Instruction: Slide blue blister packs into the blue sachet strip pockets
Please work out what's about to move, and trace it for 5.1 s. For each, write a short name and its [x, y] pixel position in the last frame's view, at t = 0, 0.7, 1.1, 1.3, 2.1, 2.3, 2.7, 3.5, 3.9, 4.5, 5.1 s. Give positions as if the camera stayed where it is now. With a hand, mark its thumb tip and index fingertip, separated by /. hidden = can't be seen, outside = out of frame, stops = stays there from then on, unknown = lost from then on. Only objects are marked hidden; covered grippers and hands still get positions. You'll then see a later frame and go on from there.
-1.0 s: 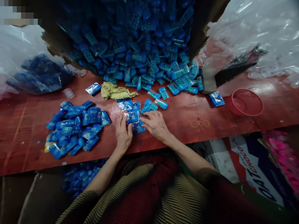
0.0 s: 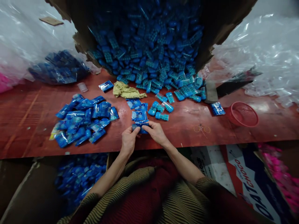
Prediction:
blue printed sachet: [141, 128] [144, 126] [145, 126] [145, 126] [144, 125] [144, 125] [142, 124] [145, 125] [146, 126] [149, 130] [150, 130]
teal-blue blister pack: [162, 116] [162, 116] [162, 116] [160, 115] [158, 121] [157, 120] [156, 122] [149, 127] [149, 131] [153, 136] [155, 135]
left hand: [141, 127]/[140, 129] [144, 124]/[143, 126] [140, 123]/[141, 129] [140, 124]/[141, 130] [140, 126]/[142, 131] [140, 126]/[142, 130] [136, 125]/[139, 128] [140, 122]/[141, 124] [143, 127]/[145, 123] [148, 132]/[150, 129] [151, 133]/[152, 130]
right hand: [142, 126]/[141, 126] [145, 122]/[147, 129] [153, 118]/[149, 117] [157, 118]/[157, 114] [161, 119]/[159, 113] [160, 119]/[159, 112] [158, 124]/[159, 114] [148, 134]/[150, 127] [148, 137]/[149, 114] [152, 145]/[145, 120] [153, 144]/[145, 122]

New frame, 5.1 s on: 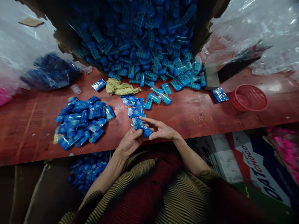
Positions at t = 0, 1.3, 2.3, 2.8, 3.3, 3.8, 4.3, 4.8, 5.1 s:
teal-blue blister pack: [148, 103] [148, 103] [148, 103] [148, 103] [150, 102] [156, 107] [154, 106] [151, 121] [151, 123]
left hand: [144, 129]/[147, 126] [114, 120]/[118, 120] [139, 121]/[138, 122] [139, 120]/[139, 122] [134, 120]/[134, 125] [139, 124]/[139, 125] [135, 122]/[136, 127] [132, 121]/[135, 126] [132, 121]/[136, 126]
right hand: [148, 140]/[138, 119] [142, 122]/[140, 118] [140, 118]/[140, 122] [140, 116]/[142, 123] [148, 106]/[148, 105] [140, 120]/[140, 114] [150, 110]/[151, 104] [152, 124]/[147, 117] [150, 127]/[144, 120]

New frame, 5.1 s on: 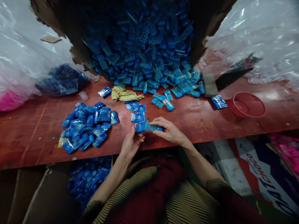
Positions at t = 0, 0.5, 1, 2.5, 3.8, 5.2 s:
teal-blue blister pack: [154, 128] [153, 129] [152, 129] [149, 128] [146, 132] [148, 132]
left hand: [136, 125]/[139, 130] [133, 125]/[137, 129] [131, 126]/[136, 126] [133, 124]/[135, 126] [144, 128]/[146, 122] [145, 129]/[149, 128]
right hand: [153, 131]/[148, 125] [153, 133]/[146, 127] [152, 133]/[147, 127] [150, 133]/[145, 128] [146, 139]/[144, 116] [147, 138]/[143, 121]

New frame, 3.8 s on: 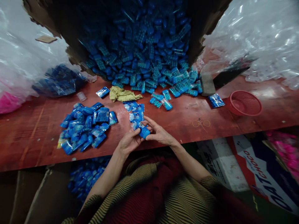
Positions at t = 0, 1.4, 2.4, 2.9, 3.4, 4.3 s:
left hand: [142, 128]/[144, 122] [144, 129]/[148, 128] [137, 128]/[135, 127] [130, 125]/[131, 127] [130, 124]/[130, 128] [135, 121]/[138, 133]
right hand: [145, 139]/[142, 116] [145, 138]/[141, 121] [145, 131]/[142, 124] [142, 131]/[141, 124] [143, 132]/[140, 125] [147, 128]/[144, 122]

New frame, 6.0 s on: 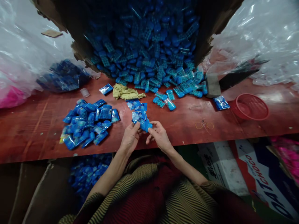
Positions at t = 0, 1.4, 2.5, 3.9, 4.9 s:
left hand: [140, 121]/[142, 121] [147, 127]/[149, 124] [145, 124]/[149, 124] [131, 111]/[128, 102] [137, 130]/[134, 126]
right hand: [148, 127]/[149, 124] [149, 137]/[146, 117] [151, 134]/[146, 119] [134, 114]/[132, 105] [143, 125]/[143, 126]

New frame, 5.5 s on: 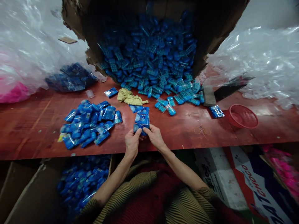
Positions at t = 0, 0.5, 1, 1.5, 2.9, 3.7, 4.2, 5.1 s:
blue printed sachet: [141, 129] [144, 122] [146, 127] [145, 128] stops
teal-blue blister pack: [171, 110] [171, 110] [171, 110] [167, 110] [154, 120] [155, 129] [155, 130] [153, 132]
left hand: [142, 129]/[141, 130] [145, 121]/[144, 123] [144, 124]/[142, 128] [139, 124]/[139, 129] [135, 129]/[136, 133] [136, 128]/[136, 133] [137, 129]/[135, 133] [141, 128]/[139, 128]
right hand: [143, 128]/[144, 132] [148, 121]/[148, 126] [147, 122]/[148, 118] [165, 115]/[164, 111] [151, 120]/[154, 112] [154, 134]/[150, 126] [153, 133]/[149, 126] [151, 136]/[147, 127]

